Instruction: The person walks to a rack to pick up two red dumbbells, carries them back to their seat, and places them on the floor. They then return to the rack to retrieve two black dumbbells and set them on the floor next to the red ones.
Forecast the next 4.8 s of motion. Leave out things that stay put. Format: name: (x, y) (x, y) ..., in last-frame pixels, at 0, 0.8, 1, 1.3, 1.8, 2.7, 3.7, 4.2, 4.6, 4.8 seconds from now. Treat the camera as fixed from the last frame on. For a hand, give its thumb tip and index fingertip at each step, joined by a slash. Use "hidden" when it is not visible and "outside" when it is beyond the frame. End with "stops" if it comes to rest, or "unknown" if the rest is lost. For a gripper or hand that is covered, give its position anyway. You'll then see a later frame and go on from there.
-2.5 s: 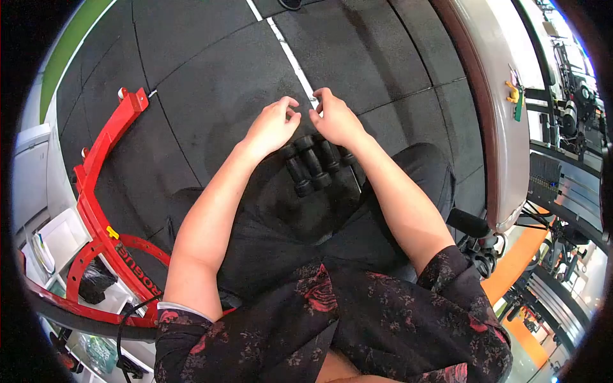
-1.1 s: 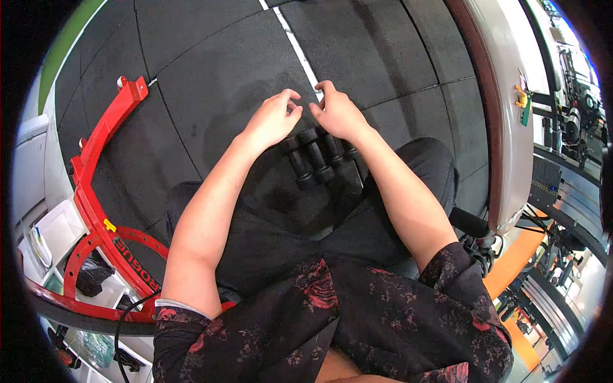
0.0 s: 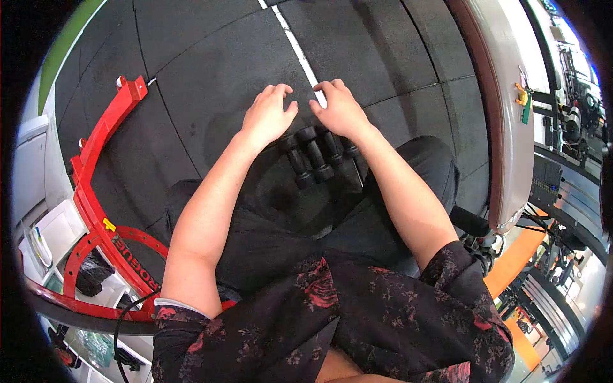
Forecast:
left hand: (294, 103)/(286, 91) (408, 92)/(389, 73) unknown
right hand: (313, 103)/(320, 88) (444, 123)/(443, 103) unknown

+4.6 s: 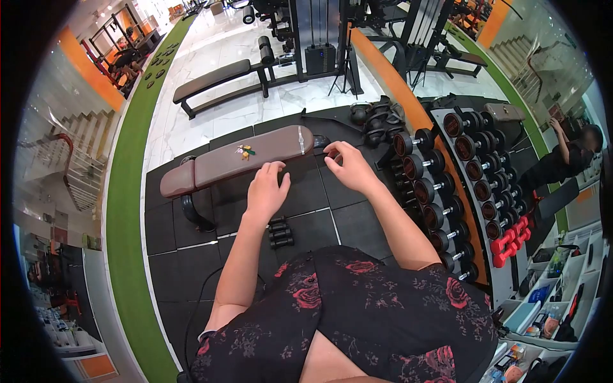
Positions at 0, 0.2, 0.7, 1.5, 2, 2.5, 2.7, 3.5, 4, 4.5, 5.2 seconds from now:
left hand: (287, 176)/(282, 167) (277, 173)/(272, 165) (266, 174)/(261, 166) (260, 170)/(255, 164) (263, 172)/(258, 164) (264, 173)/(259, 165) (266, 175)/(260, 167) (259, 173)/(254, 165) (254, 172)/(249, 158) (268, 185)/(267, 170) (391, 182)/(393, 168)
right hand: (328, 159)/(328, 152) (323, 164)/(323, 157) (327, 162)/(327, 156) (326, 162)/(327, 153) (325, 159)/(330, 139) (326, 160)/(335, 137) (328, 162)/(336, 140) (315, 160)/(319, 143) (307, 162)/(312, 146) (322, 184)/(330, 169) (440, 198)/(445, 187)

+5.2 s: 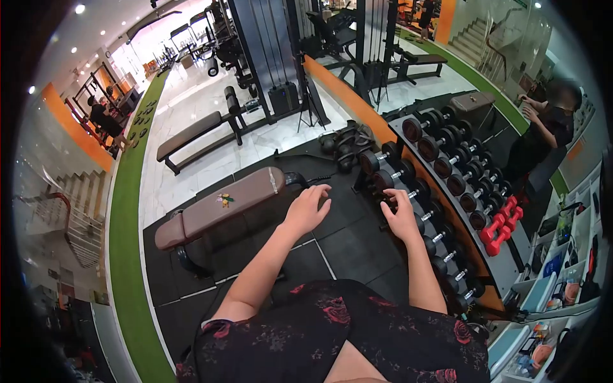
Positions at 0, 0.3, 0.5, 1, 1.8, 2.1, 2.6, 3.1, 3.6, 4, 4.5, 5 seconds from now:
left hand: (328, 202)/(328, 189) (361, 196)/(361, 184) (365, 196)/(364, 184) (365, 181)/(364, 171) (363, 142)/(365, 136) (386, 149)/(389, 142) (459, 196)/(463, 189) (477, 216)/(482, 211) (483, 187)/(487, 184) (503, 193)/(506, 190) (516, 224)/(517, 219) (494, 234)/(492, 223)
right hand: (383, 205)/(387, 193) (413, 205)/(416, 195) (418, 207)/(421, 197) (416, 198)/(419, 189) (408, 176)/(412, 170) (432, 192)/(437, 187) (482, 243)/(488, 239) (491, 264)/(496, 262) (500, 233)/(506, 233) (512, 229)/(517, 227) (526, 245)/(529, 242) (495, 236)/(500, 242)

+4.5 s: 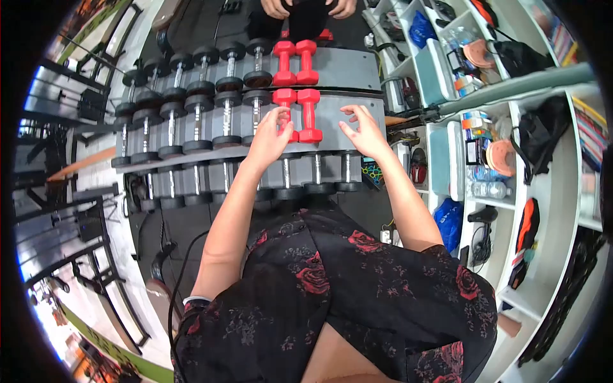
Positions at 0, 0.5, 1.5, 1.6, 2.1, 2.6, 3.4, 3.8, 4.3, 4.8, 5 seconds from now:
red dumbbell: (285, 115) (285, 115) (284, 118) (284, 118) (291, 194) (235, 223) (185, 315) (202, 329) (197, 337) (219, 369) (226, 370)
red dumbbell: (309, 116) (309, 116) (308, 118) (310, 119) (328, 176) (267, 207) (171, 300) (182, 319) (174, 330) (194, 363) (202, 368)
left hand: (291, 125)/(287, 111) (295, 118)/(279, 110) (291, 114)/(280, 108) (290, 117)/(277, 107) (305, 186)/(299, 186) (239, 208)/(237, 211) (176, 311)/(177, 311) (193, 328)/(197, 327) (190, 339)/(193, 338) (213, 372)/(216, 369) (222, 373)/(225, 371)
right hand: (340, 124)/(342, 111) (299, 116)/(315, 108) (302, 112)/(310, 107) (302, 115)/(310, 107) (316, 169)/(318, 168) (254, 205)/(255, 201) (169, 305)/(168, 303) (183, 325)/(181, 322) (179, 335)/(176, 335) (199, 366)/(197, 366) (207, 371)/(205, 371)

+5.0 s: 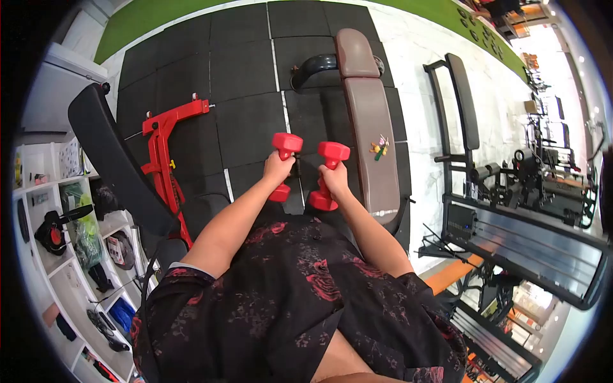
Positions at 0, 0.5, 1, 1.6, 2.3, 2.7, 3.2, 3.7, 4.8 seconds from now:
red dumbbell: (283, 167) (287, 119) (283, 134) (282, 140) (284, 139) (286, 134) (292, 136) stops
red dumbbell: (329, 175) (316, 118) (300, 134) (297, 135) (297, 136) (298, 134) (307, 134) stops
left hand: (293, 158)/(287, 157) (293, 114)/(289, 114) (288, 129)/(284, 130) (286, 136)/(282, 136) (288, 136)/(283, 136) (288, 135)/(281, 132) (284, 122)/(278, 119) (289, 100)/(283, 93) (374, 124)/(381, 105)
right hand: (320, 167)/(325, 163) (309, 114)/(313, 108) (296, 129)/(299, 127) (293, 131)/(296, 128) (292, 134)/(296, 130) (292, 137)/(304, 133) (301, 124)/(307, 121) (319, 115)/(324, 112) (389, 144)/(411, 135)

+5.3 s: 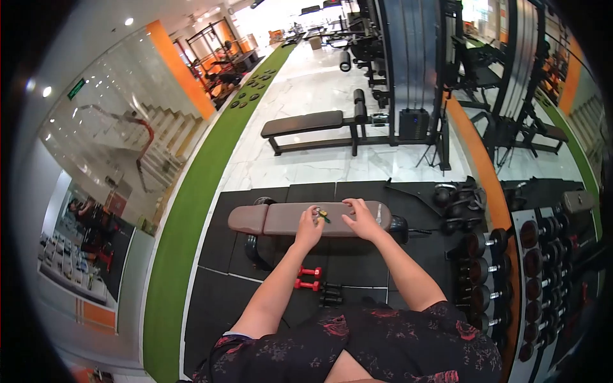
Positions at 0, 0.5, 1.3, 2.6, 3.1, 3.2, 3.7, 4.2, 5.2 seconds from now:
left hand: (322, 219)/(315, 206) (373, 243)/(371, 227) (370, 272)/(368, 255) (527, 300)/(535, 291) (537, 284)/(545, 274) (543, 287)/(551, 277) (548, 336)/(554, 326) (537, 352)/(544, 343) (524, 362)/(532, 351)
right hand: (343, 216)/(345, 201) (404, 257)/(411, 242) (404, 280)/(412, 264) (528, 337)/(536, 335) (536, 336)/(543, 335) (543, 332)/(550, 330) (547, 355)/(550, 354) (537, 344)/(535, 347) (538, 343)/(535, 344)

